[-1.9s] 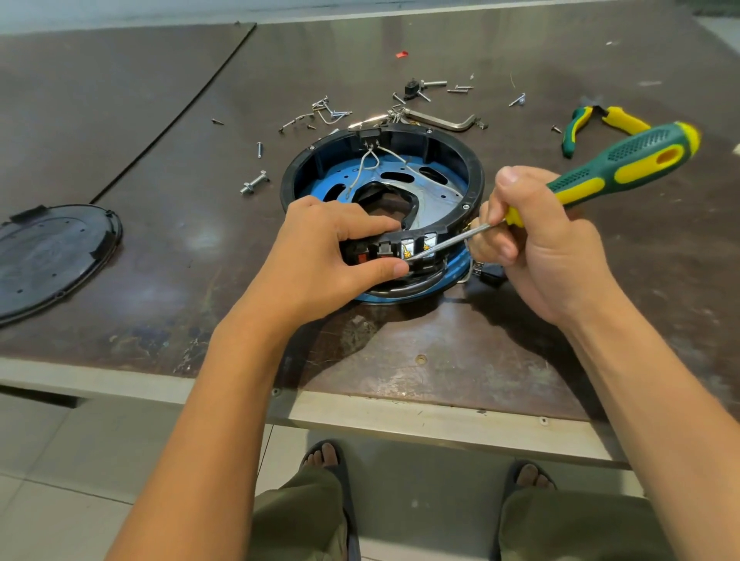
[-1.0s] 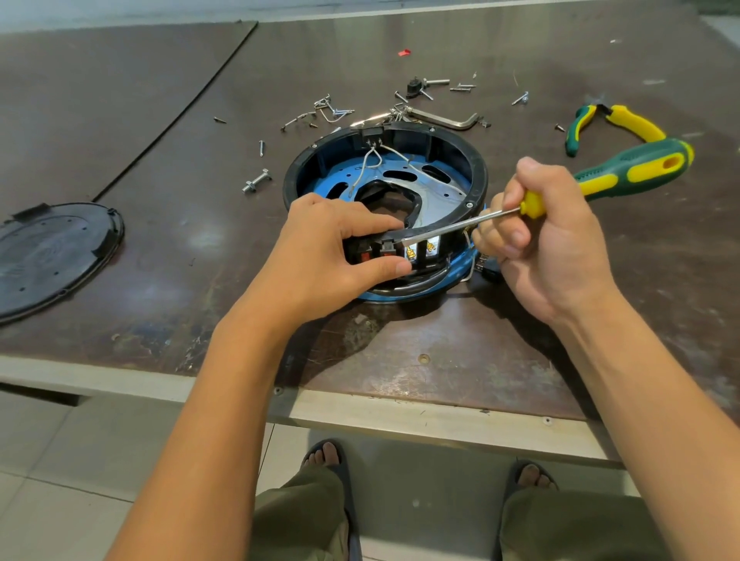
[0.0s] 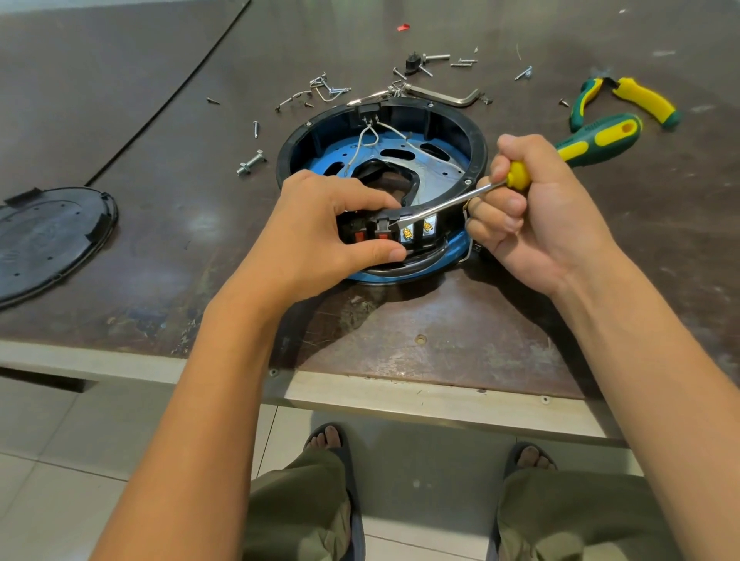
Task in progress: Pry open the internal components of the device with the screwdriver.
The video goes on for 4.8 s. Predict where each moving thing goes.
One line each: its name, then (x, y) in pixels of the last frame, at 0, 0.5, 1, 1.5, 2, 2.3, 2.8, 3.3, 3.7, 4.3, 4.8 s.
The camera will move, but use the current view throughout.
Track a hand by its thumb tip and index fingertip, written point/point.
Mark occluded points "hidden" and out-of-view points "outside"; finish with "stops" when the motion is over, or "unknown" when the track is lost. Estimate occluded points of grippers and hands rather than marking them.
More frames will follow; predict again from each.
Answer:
green and yellow flathead screwdriver: (543, 165) (548, 164) (534, 162) (559, 158) (542, 161) (536, 153) (560, 151) (525, 159) (519, 162) (550, 168) (545, 169)
right hand: (493, 144)/(503, 175) (497, 144)/(500, 183) (485, 147)/(495, 185) (507, 132)/(508, 172) (495, 138)/(501, 174) (488, 133)/(497, 167) (508, 120)/(505, 164) (474, 139)/(482, 173) (471, 141)/(482, 174) (505, 141)/(506, 179) (498, 145)/(501, 183)

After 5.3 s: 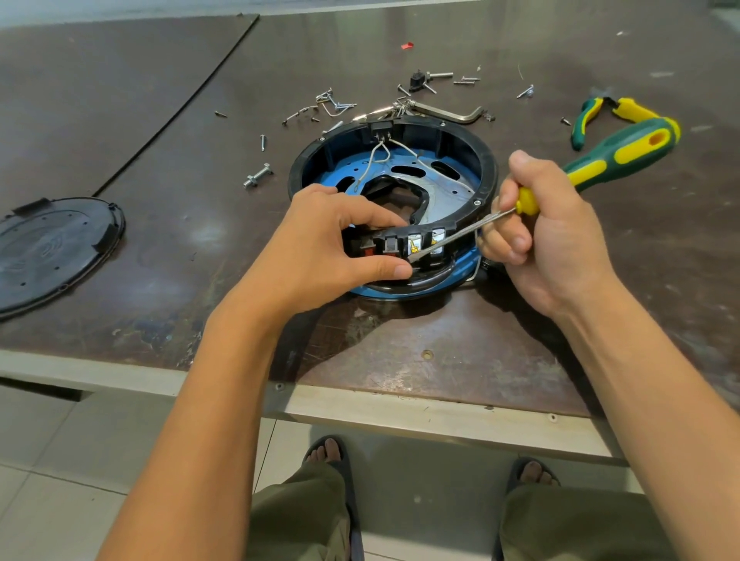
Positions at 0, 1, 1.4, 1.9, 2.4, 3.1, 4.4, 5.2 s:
green and yellow flathead screwdriver: (557, 185) (543, 189) (606, 182) (536, 218) (477, 249) (614, 194) (587, 197) (566, 187)
round blue and black device base: (392, 206) (392, 210) (392, 207) (387, 195) (391, 190) (391, 188) (400, 198) (401, 200)
black and red rocker switch: (391, 246) (389, 261) (395, 263) (409, 248) (424, 233) (507, 235) stops
black and red rocker switch: (367, 248) hidden hidden hidden (393, 239) (391, 228) hidden (394, 249)
left hand: (409, 262)/(412, 227) (405, 224)/(414, 232) (405, 227)/(409, 227) (426, 204)/(425, 214) (397, 192)/(405, 205) (410, 240)/(378, 207) (392, 234)/(414, 209) (386, 214)/(422, 220)
right hand: (507, 160)/(505, 206) (497, 165)/(498, 209) (572, 135)/(552, 186) unknown

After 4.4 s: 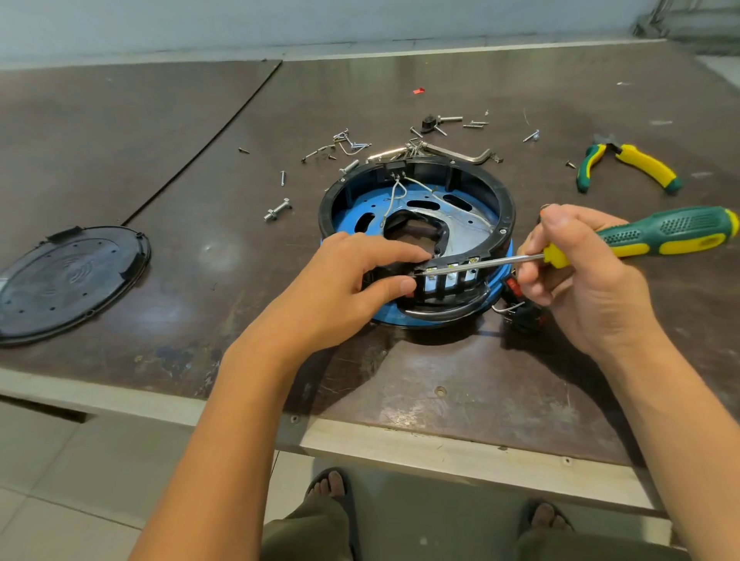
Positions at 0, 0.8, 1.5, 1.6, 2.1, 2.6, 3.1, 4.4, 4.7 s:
green and yellow flathead screwdriver: (595, 248) (574, 235) (558, 227) (561, 229) (593, 254) (568, 236) (563, 234) (553, 228) (625, 225)
left hand: (408, 273)/(429, 250) (404, 255)/(436, 260) (403, 253)/(437, 253) (402, 254)/(437, 252) (406, 251)/(429, 254) stops
right hand: (540, 201)/(531, 244) (529, 197)/(520, 242) (518, 197)/(515, 237) (521, 197)/(516, 241) (548, 207)/(520, 256) (530, 200)/(516, 246) (524, 201)/(517, 245) (513, 200)/(512, 231) (614, 168)/(550, 189)

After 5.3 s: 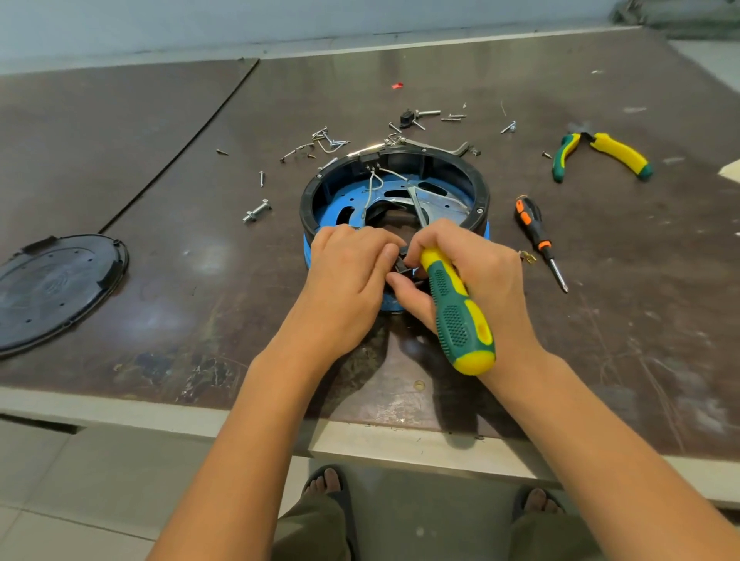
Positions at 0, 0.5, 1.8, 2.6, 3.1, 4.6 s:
green and yellow flathead screwdriver: (444, 283) (545, 242) (496, 257) (488, 269) (496, 267) (551, 247)
round blue and black device base: (395, 227) (395, 228) (337, 251) (331, 248) (320, 254) (376, 253)
black and red rocker switch: (405, 268) (479, 241) hidden hidden hidden hidden
left hand: (389, 241)/(409, 254) (402, 247)/(409, 251) (436, 253)/(411, 232) (391, 288)/(360, 275) (342, 327)/(339, 286) (435, 302)/(396, 256)
right hand: (390, 272)/(415, 261) (497, 230)/(509, 224) (442, 258)/(461, 236) (453, 292)/(461, 263) (473, 275)/(471, 254) (502, 216)/(505, 197)

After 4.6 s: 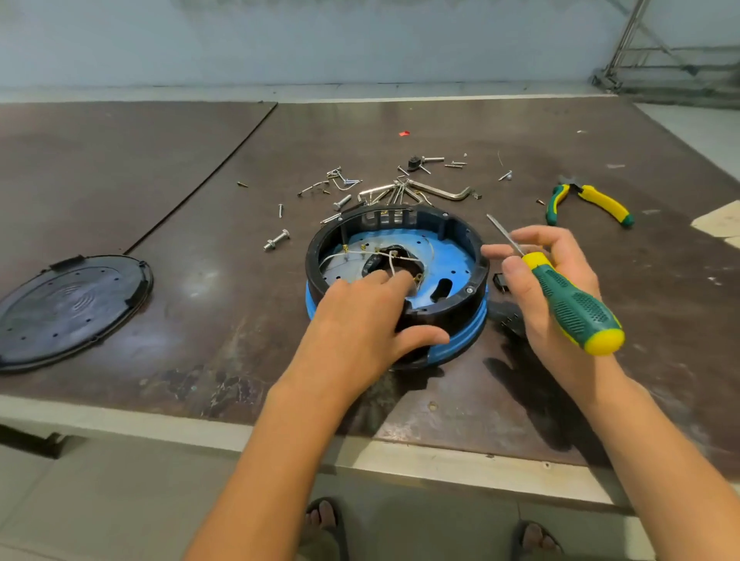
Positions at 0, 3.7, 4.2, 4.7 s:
green and yellow flathead screwdriver: (553, 283) hidden hidden (578, 337)
round blue and black device base: (397, 283) (409, 294) stops
left hand: (451, 328)/(413, 287) (426, 339)/(431, 305) (426, 334)/(430, 304) (433, 323)/(428, 315)

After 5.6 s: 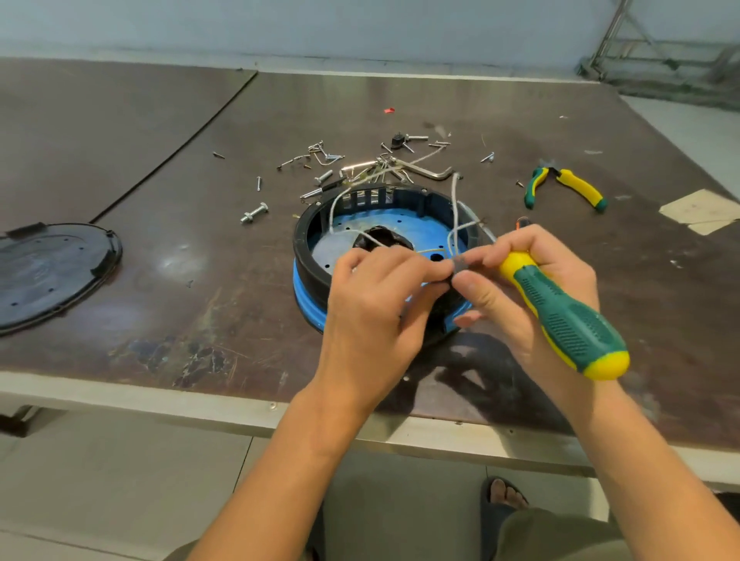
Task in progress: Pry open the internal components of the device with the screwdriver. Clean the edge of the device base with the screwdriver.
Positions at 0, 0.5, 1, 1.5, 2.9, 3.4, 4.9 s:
green and yellow flathead screwdriver: (538, 291) (604, 275) (610, 272) (539, 270) (463, 299) (466, 293) (459, 290)
round blue and black device base: (387, 261) (388, 259) (387, 257) (413, 194) (356, 216) (352, 242) (358, 246)
black power socket with white wires: (459, 266) (536, 256) (551, 269) stops
small black and orange screwdriver: (524, 224) (524, 224) (524, 224) (524, 224) (524, 224) (524, 224) (557, 201)
left hand: (431, 284)/(439, 272) (453, 302)/(440, 272) (447, 295)/(432, 272) (405, 242)/(400, 220) (305, 241)/(231, 165) (289, 265)/(270, 213) (400, 318)/(391, 293)
right hand: (461, 270)/(491, 262) (543, 253)/(563, 254) (565, 260)/(589, 250) (482, 242)/(500, 237) (422, 298)/(431, 275) (421, 294)/(438, 268) (555, 168)/(555, 170)

